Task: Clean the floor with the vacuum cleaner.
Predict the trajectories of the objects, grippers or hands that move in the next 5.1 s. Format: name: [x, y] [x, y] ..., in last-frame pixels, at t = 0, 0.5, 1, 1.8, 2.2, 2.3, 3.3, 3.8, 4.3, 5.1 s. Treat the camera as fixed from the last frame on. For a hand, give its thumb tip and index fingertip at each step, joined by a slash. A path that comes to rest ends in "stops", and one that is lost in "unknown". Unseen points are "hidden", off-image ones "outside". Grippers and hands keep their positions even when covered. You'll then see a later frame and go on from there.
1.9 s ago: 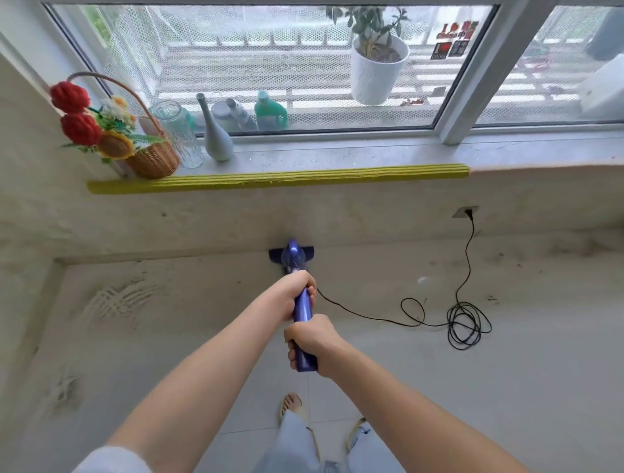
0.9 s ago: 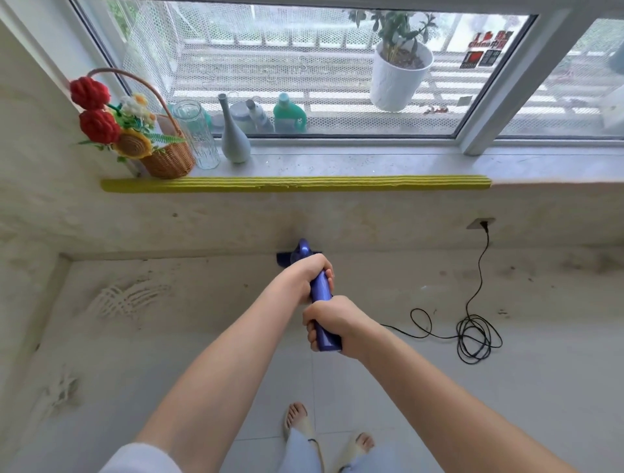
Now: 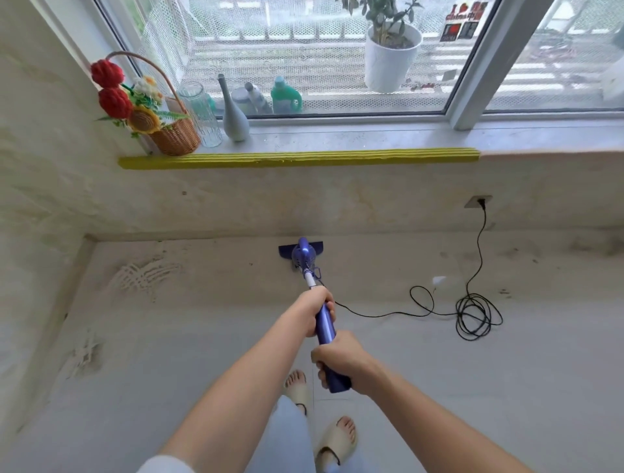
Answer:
purple corded stick vacuum cleaner: [322, 312] [272, 277] [278, 262] [220, 295] [218, 283] [210, 280] [194, 265] [204, 273] [200, 279] [85, 264]
left hand: [331, 305]/[328, 300] [288, 271]/[284, 268] [291, 257]/[288, 252] [238, 285]/[232, 280] [233, 276]/[230, 272] [228, 273]/[225, 269] [213, 259]/[207, 256] [221, 266]/[215, 260] [216, 270]/[214, 266] [112, 258]/[98, 253]
right hand: [314, 361]/[317, 348] [259, 311]/[264, 304] [261, 293]/[264, 288] [203, 332]/[200, 327] [196, 320]/[202, 312] [192, 316]/[195, 309] [175, 300]/[180, 292] [186, 308]/[190, 301] [178, 313]/[181, 306] [55, 297]/[55, 291]

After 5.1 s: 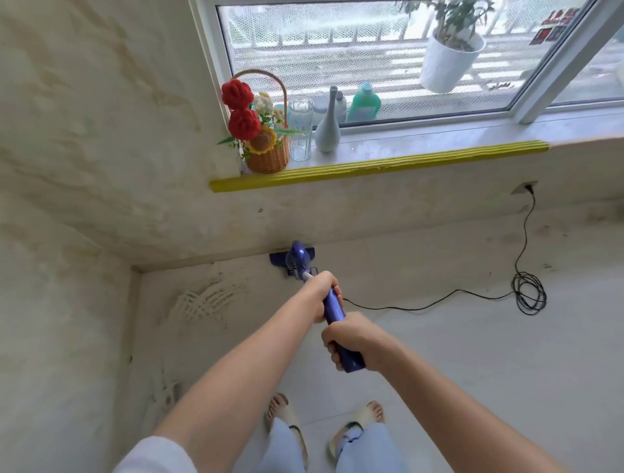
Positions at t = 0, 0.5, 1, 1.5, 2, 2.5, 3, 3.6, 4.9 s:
purple corded stick vacuum cleaner: [331, 302] [320, 301] [314, 297] [315, 286] [320, 310] [257, 319] [245, 316] [239, 327] [229, 319]
left hand: [338, 291]/[334, 288] [328, 290]/[324, 287] [325, 288]/[321, 283] [325, 277]/[320, 271] [326, 296]/[322, 293] [270, 304]/[265, 299] [257, 299]/[254, 296] [252, 315]/[249, 309] [243, 307]/[244, 303]
right hand: [329, 341]/[328, 336] [317, 341]/[315, 335] [312, 336]/[309, 329] [314, 322]/[311, 315] [316, 349]/[317, 340] [249, 362]/[248, 355] [233, 356]/[231, 349] [225, 375]/[224, 367] [211, 365]/[208, 359]

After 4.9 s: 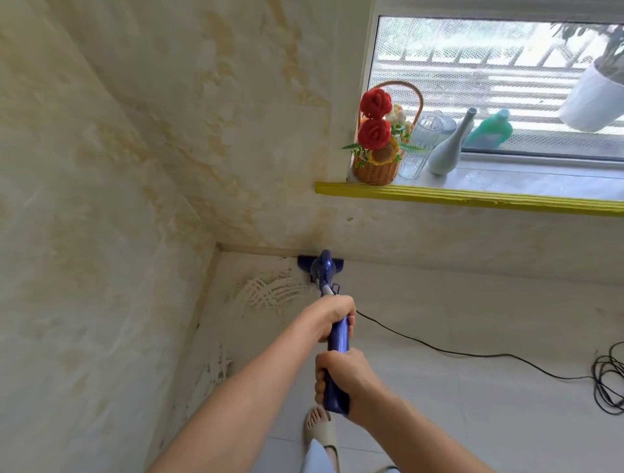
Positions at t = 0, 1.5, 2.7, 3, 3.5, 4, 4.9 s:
purple corded stick vacuum cleaner: [339, 330] [301, 312] [266, 316] [268, 318] [273, 310] [235, 331] [205, 305]
left hand: [350, 320]/[353, 316] [317, 303]/[317, 296] [285, 308]/[280, 300] [286, 310]/[282, 302] [291, 304]/[289, 297] [256, 321]/[250, 315] [225, 296]/[221, 288]
right hand: [320, 373]/[320, 366] [293, 349]/[297, 336] [243, 354]/[246, 343] [240, 356]/[249, 344] [250, 348]/[252, 337] [205, 374]/[213, 362] [174, 342]/[184, 331]

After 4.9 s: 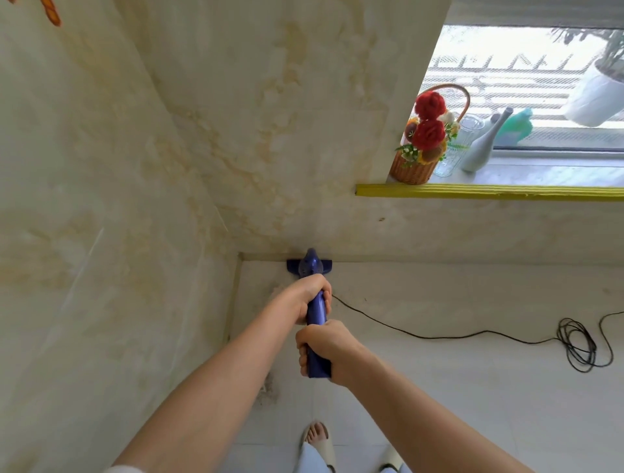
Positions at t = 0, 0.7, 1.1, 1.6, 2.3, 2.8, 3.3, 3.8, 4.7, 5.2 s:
purple corded stick vacuum cleaner: [316, 309] [304, 331] [315, 334] [316, 326] [351, 279] [326, 321] [300, 314] [316, 318] [277, 308] [241, 308]
left hand: [330, 299]/[328, 291] [322, 322]/[318, 315] [329, 324]/[328, 317] [333, 315]/[332, 307] [361, 273]/[361, 264] [341, 310]/[340, 302] [317, 304]/[312, 298] [332, 308]/[328, 300] [292, 295]/[291, 289] [266, 296]/[261, 292]
right hand: [300, 347]/[299, 336] [289, 376]/[292, 362] [300, 378]/[301, 363] [301, 366]/[302, 353] [337, 310]/[333, 301] [312, 362]/[311, 348] [290, 350]/[296, 342] [305, 355]/[309, 343] [262, 347]/[262, 337] [219, 347]/[224, 335]

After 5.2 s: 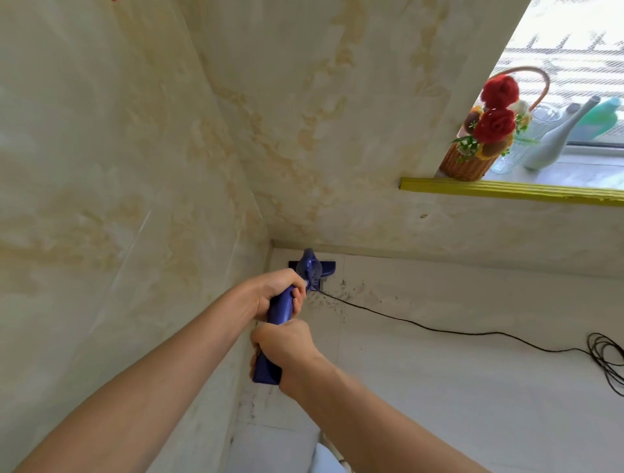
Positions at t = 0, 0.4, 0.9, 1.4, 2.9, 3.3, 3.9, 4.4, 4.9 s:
purple corded stick vacuum cleaner: [281, 305] [272, 294] [266, 308] [289, 328] [299, 316] [376, 270] [437, 204] [438, 164] [430, 159]
left hand: [306, 295]/[303, 291] [295, 284]/[292, 280] [291, 298]/[286, 295] [309, 318]/[308, 311] [315, 303]/[310, 298] [379, 262]/[380, 261] [430, 202]/[435, 197] [430, 164]/[433, 158] [424, 157]/[428, 153]
right hand: [258, 345]/[262, 331] [248, 330]/[253, 317] [243, 347]/[249, 332] [263, 374]/[268, 354] [286, 362]/[289, 349] [404, 304]/[404, 305] [478, 211]/[463, 212] [474, 151]/[461, 152] [467, 145]/[452, 147]

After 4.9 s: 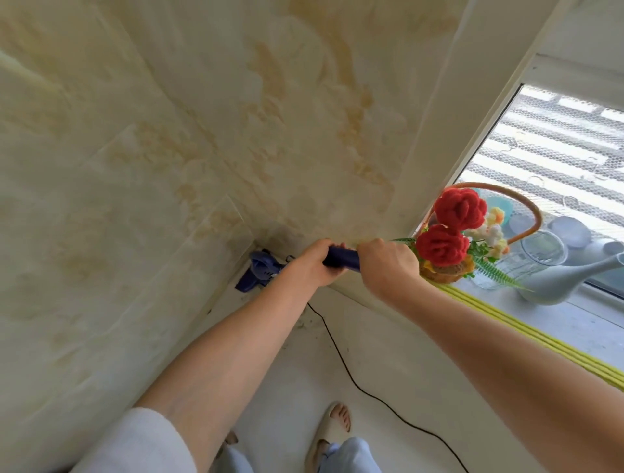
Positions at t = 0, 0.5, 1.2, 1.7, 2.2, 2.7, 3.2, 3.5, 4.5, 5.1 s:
purple corded stick vacuum cleaner: [335, 257] [329, 246] [333, 283] [312, 269] [299, 268] [301, 281] [256, 348] [225, 368] [225, 359] [260, 356]
left hand: [338, 249]/[339, 248] [332, 237]/[335, 236] [335, 276]/[335, 272] [316, 266]/[314, 259] [304, 261]/[305, 256] [292, 271]/[290, 266] [255, 337]/[237, 342] [213, 355]/[218, 340] [226, 337]/[222, 339] [266, 339]/[261, 338]
right hand: [375, 261]/[366, 253] [366, 247]/[360, 239] [369, 289]/[358, 276] [345, 274]/[339, 267] [329, 275]/[326, 267] [328, 297]/[322, 291] [287, 377]/[283, 368] [253, 399]/[250, 383] [252, 379]/[248, 375] [293, 381]/[285, 372]

